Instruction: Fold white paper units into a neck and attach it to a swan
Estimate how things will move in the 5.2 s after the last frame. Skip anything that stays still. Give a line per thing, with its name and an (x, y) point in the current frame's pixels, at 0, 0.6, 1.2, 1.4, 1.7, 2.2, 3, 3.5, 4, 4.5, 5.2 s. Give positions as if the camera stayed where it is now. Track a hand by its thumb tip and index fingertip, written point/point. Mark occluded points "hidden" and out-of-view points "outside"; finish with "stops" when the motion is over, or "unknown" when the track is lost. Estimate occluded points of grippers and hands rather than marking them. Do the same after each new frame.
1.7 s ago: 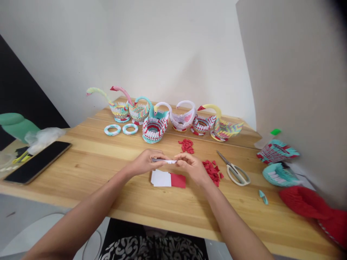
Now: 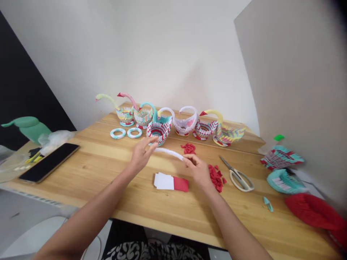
white paper swan neck with red beak: (169, 152) (171, 151) (172, 149) (171, 149) (171, 152) (181, 145) (189, 146) (184, 146) (184, 152) (183, 156) (190, 155)
left hand: (158, 145)/(160, 140) (159, 145)/(161, 146) (159, 146)/(162, 151) (156, 143)/(161, 146) (158, 145)/(159, 149) (154, 142)/(161, 143) (158, 145)/(163, 149) (171, 165)/(173, 165) (176, 175)/(175, 174) (174, 177)/(172, 175) (174, 168)/(173, 168)
right hand: (183, 159)/(181, 159) (181, 162)/(179, 158) (183, 160)/(181, 161) (183, 160)/(181, 160) (182, 161)/(179, 164) (180, 163)/(179, 161) (183, 160)/(182, 160) (178, 164)/(177, 165) (175, 168)/(171, 165) (173, 170)/(170, 165) (179, 161)/(179, 160)

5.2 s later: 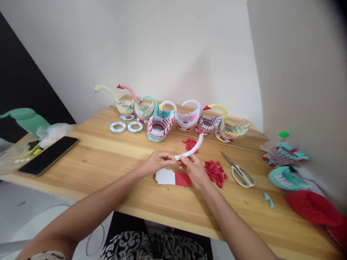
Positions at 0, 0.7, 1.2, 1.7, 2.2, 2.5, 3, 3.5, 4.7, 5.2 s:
white paper swan neck with red beak: (193, 150) (191, 152) (191, 152) (191, 151) (195, 152) (196, 153) (196, 153) (197, 154) (172, 156) (170, 160)
left hand: (176, 163)/(175, 164) (174, 159)/(174, 160) (174, 161)/(175, 163) (173, 160)/(174, 162) (172, 158)/(172, 160) (171, 158)/(171, 161) (170, 158)/(171, 161) (171, 159)/(171, 161) (165, 176)/(166, 173) (166, 182)/(167, 178)
right hand: (181, 157)/(181, 156) (181, 158)/(182, 157) (180, 160)/(181, 160) (182, 159)/(182, 159) (180, 157)/(182, 156) (180, 158)/(181, 157) (180, 158)/(180, 157) (181, 157)/(181, 156) (183, 160)/(179, 159) (178, 165)/(174, 162)

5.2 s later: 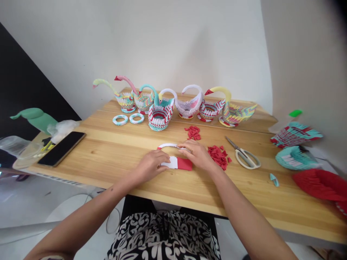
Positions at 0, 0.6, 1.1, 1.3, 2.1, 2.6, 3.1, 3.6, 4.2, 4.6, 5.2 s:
white paper swan neck with red beak: (170, 144) (183, 146) stops
small white paper piece: hidden (170, 160) (178, 142) (178, 138) (178, 144) stops
left hand: (169, 167)/(170, 163) (166, 161)/(169, 162) (177, 141)/(175, 143) (179, 137)/(174, 140) (178, 142)/(175, 147) (181, 148)/(182, 143) (180, 146)/(181, 147) (180, 146)/(180, 148) (180, 146)/(179, 150) stops
right hand: (180, 150)/(176, 148) (174, 162)/(171, 161) (186, 144)/(184, 139) (191, 139)/(190, 133) (185, 146)/(184, 148) (186, 145)/(187, 148) (186, 144)/(185, 140) (185, 144)/(183, 143) stops

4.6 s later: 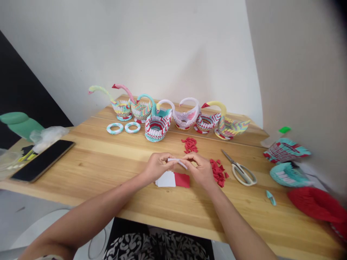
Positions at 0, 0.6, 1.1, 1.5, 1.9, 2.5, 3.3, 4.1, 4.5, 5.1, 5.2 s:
small white paper piece: (175, 160) (175, 159) (177, 159) (177, 157) (179, 153) (176, 158) (179, 160) (177, 160) (179, 163) (180, 166) (179, 166)

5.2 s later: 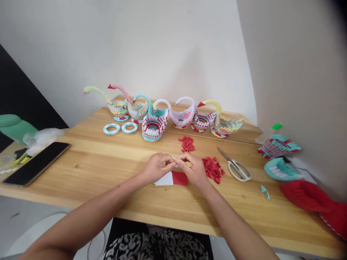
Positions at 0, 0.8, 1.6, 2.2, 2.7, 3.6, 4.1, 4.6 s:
small white paper piece: (176, 164) (177, 163) (176, 161) (179, 158) (175, 154) stops
left hand: (175, 163)/(173, 168) (177, 162)/(173, 168) (177, 158)/(174, 164) (177, 161)/(174, 156) (175, 156)/(174, 150) (172, 158)/(174, 161) (171, 157)/(172, 161) (171, 157)/(171, 163)
right hand: (177, 160)/(177, 165) (179, 159)/(178, 163) (179, 159)/(177, 161) (180, 159)/(178, 152) (180, 158)/(174, 151) (182, 159)/(176, 162) (180, 160)/(175, 162) (178, 158)/(177, 161)

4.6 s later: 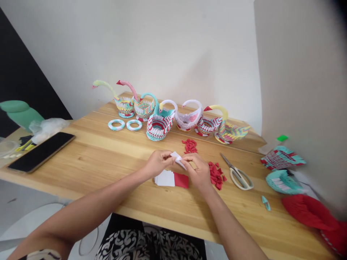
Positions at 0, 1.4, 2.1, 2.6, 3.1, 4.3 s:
right hand: (183, 160)/(181, 163) (179, 162)/(178, 161) (183, 160)/(182, 160) (184, 164)/(176, 165) (182, 164)/(174, 164) (179, 161)/(179, 162)

